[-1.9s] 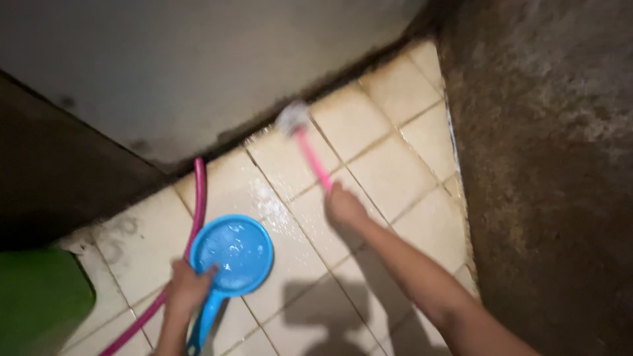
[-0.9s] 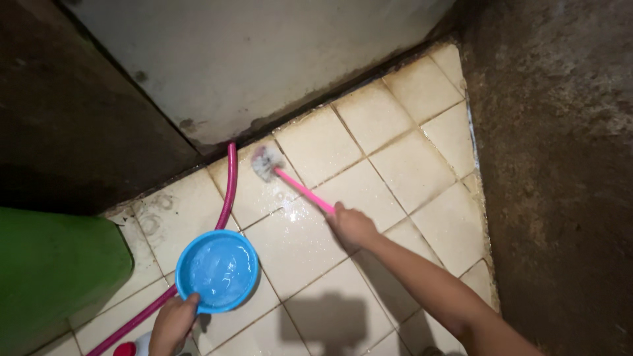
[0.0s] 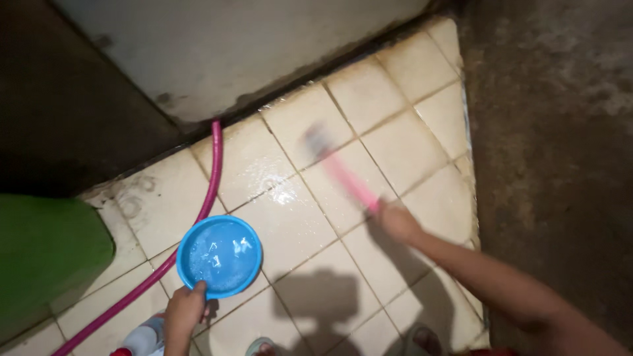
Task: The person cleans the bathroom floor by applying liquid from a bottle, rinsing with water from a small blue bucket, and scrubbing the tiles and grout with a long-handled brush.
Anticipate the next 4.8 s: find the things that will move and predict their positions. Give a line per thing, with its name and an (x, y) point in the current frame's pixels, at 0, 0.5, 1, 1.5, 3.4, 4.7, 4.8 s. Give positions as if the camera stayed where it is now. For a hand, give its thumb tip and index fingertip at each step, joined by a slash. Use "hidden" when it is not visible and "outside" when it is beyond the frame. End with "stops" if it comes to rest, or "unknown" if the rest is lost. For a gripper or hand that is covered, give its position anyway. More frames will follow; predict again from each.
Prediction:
pink long-handled scrub brush: (347, 178) (442, 183) (416, 245) (456, 217) (453, 172) (443, 47) (407, 78)
small blue bucket with handle: (219, 258) (221, 254) (215, 244) stops
left hand: (202, 280)/(207, 306) (209, 277)/(190, 274) (315, 233)/(307, 231) (328, 242)/(329, 232) (366, 180)/(360, 169) (375, 116)/(374, 117) (371, 112)/(371, 114)
right hand: (373, 206)/(381, 206) (440, 217)/(444, 225) (443, 266)/(434, 275) (452, 271)/(455, 279) (454, 199)/(452, 199) (425, 96)/(428, 99) (417, 115)/(413, 127)

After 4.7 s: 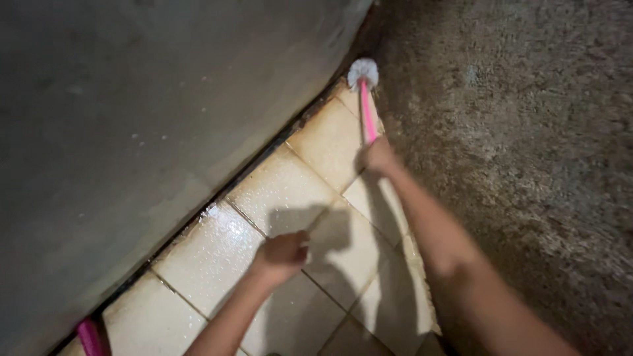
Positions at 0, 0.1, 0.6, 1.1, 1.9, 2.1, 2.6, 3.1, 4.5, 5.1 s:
pink long-handled scrub brush: (367, 112) (337, 151) (329, 201) (375, 178) (384, 178) (350, 228) (361, 199) (354, 179) (357, 225) (338, 270)
left hand: (302, 248)/(303, 241) (296, 245)/(298, 239) (296, 255)/(296, 247) (297, 267)/(297, 257) (288, 285)/(286, 274) (297, 277)/(295, 266) (304, 277)/(303, 265) (301, 278)/(300, 266) outside (291, 262)/(299, 252)
right hand: (361, 167)/(365, 166) (356, 192)/(356, 200) (363, 229)/(372, 219) (386, 211)/(391, 217) (397, 219)/(405, 221) (383, 247)/(391, 243) (381, 233)/(392, 230) (367, 212)/(369, 223) (362, 235)/(355, 255) (344, 290)/(335, 306)

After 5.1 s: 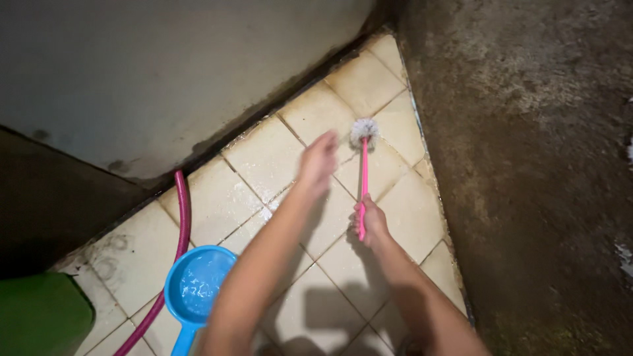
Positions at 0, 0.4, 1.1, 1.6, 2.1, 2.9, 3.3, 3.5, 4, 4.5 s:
pink long-handled scrub brush: (364, 176) (371, 164) (413, 94) (409, 44) (373, 100) (373, 165) (416, 168) (426, 173) (403, 215) (395, 237)
left hand: (329, 138)/(336, 137) (218, 262)/(219, 260) (306, 184)/(303, 177) (297, 226)/(298, 204) (255, 260)/(265, 242) (282, 253)/(279, 238) (193, 285)/(173, 268) (193, 303)/(159, 287) (239, 274)/(232, 258) (255, 268)/(244, 248)
right hand: (368, 195)/(359, 207) (394, 197)/(400, 197) (405, 126)/(415, 125) (412, 71)/(415, 73) (381, 138)/(386, 139) (395, 198)/(405, 196) (420, 207)/(434, 204) (425, 214)/(439, 213) (436, 250)/(444, 249) (430, 271)/(434, 267)

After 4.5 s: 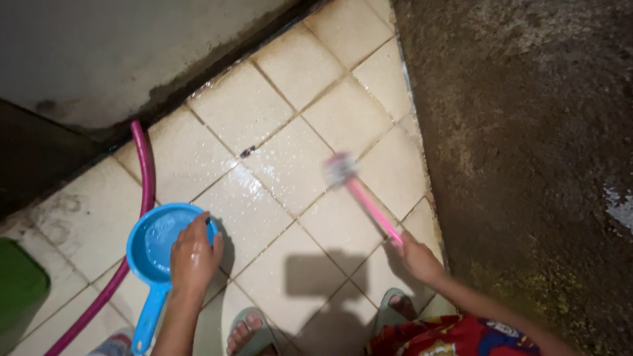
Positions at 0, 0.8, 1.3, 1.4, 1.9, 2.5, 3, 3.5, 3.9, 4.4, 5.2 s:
pink long-handled scrub brush: (369, 204) (340, 114) (238, 142) (237, 141) (298, 131) (354, 121) (265, 161) (373, 186) (381, 209) (433, 166) (358, 127)
small blue bucket with handle: (169, 247) (181, 239) (109, 220) (104, 222) (103, 228) (85, 225) (126, 226) (208, 180) (324, 64) (331, 29) (53, 201)
left hand: (219, 237)/(206, 215) (161, 270)/(166, 291) (96, 257)/(109, 282) (90, 259)/(106, 285) (89, 262)/(99, 289) (76, 262)/(96, 289) (114, 257)/(124, 283) (191, 193)/(183, 224) (320, 59)/(314, 76) (313, 34)/(305, 55) (54, 232)/(70, 258)
right hand: (403, 236)/(407, 232) (351, 154)/(357, 146) (280, 166)/(291, 158) (285, 164)/(295, 155) (323, 164)/(333, 160) (360, 167)/(377, 160) (313, 177)/(320, 171) (398, 218)/(405, 219) (420, 248)/(414, 246) (448, 223)/(435, 230) (355, 174)/(365, 176)

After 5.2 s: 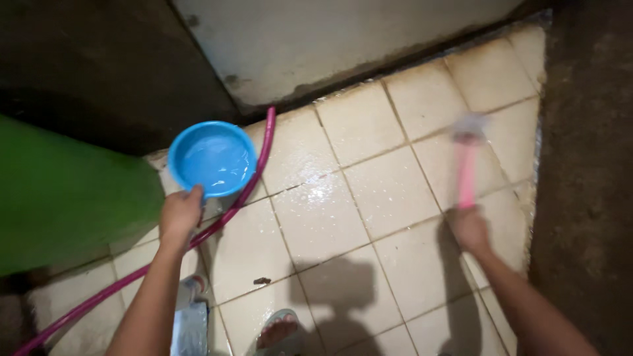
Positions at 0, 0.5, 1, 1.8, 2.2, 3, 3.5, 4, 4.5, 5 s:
pink long-handled scrub brush: (467, 171) (481, 193) (451, 230) (486, 147) (457, 130) (486, 28) (484, 20) (493, 10) (497, 26) (509, 57)
small blue bucket with handle: (212, 162) (200, 178) (220, 154) (220, 154) (220, 154) hidden hidden hidden hidden hidden
left hand: (204, 186)/(206, 209) (194, 204)/(199, 221) (314, 191)/(306, 165) (339, 68)/(344, 52) (388, 77)/(395, 63) (385, 49)/(390, 37) (405, 31)/(413, 25) (421, 27)/(423, 26) (440, 35)/(445, 35) (498, 53)/(501, 52)
right hand: (449, 217)/(458, 221) (490, 240)/(495, 242) (487, 271)/(490, 274) (494, 172)/(493, 184) (458, 148)/(450, 155) (476, 44)/(473, 49) (475, 43)/(470, 46) (484, 26)/(477, 28) (479, 47)/(471, 48) (507, 91)/(493, 108)

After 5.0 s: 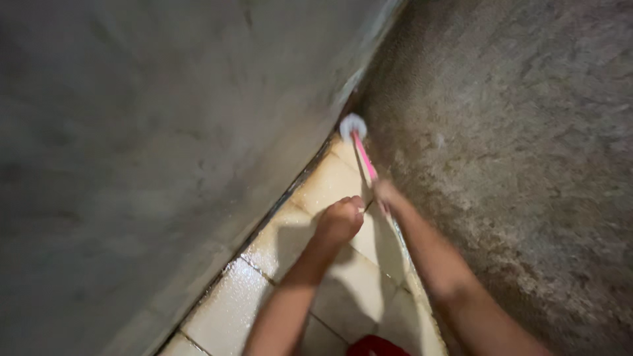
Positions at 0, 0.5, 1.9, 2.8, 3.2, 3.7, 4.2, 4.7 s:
pink long-handled scrub brush: (365, 160) (353, 173) (308, 188) (320, 200) (344, 133) (378, 196) (352, 150) (343, 179)
left hand: (355, 207)/(357, 200) (357, 218)/(357, 212) (294, 216)/(294, 194) (312, 229)/(308, 209) (346, 163)/(333, 147) (368, 229)/(371, 220) (340, 221)/(345, 218) (339, 236)/(343, 233)
right hand: (380, 188)/(378, 205) (354, 194)/(348, 203) (393, 196)/(387, 198) (393, 211)/(386, 218) (390, 212)/(383, 219) (379, 221)/(375, 222) (360, 187)/(359, 186) (350, 211)/(360, 214)

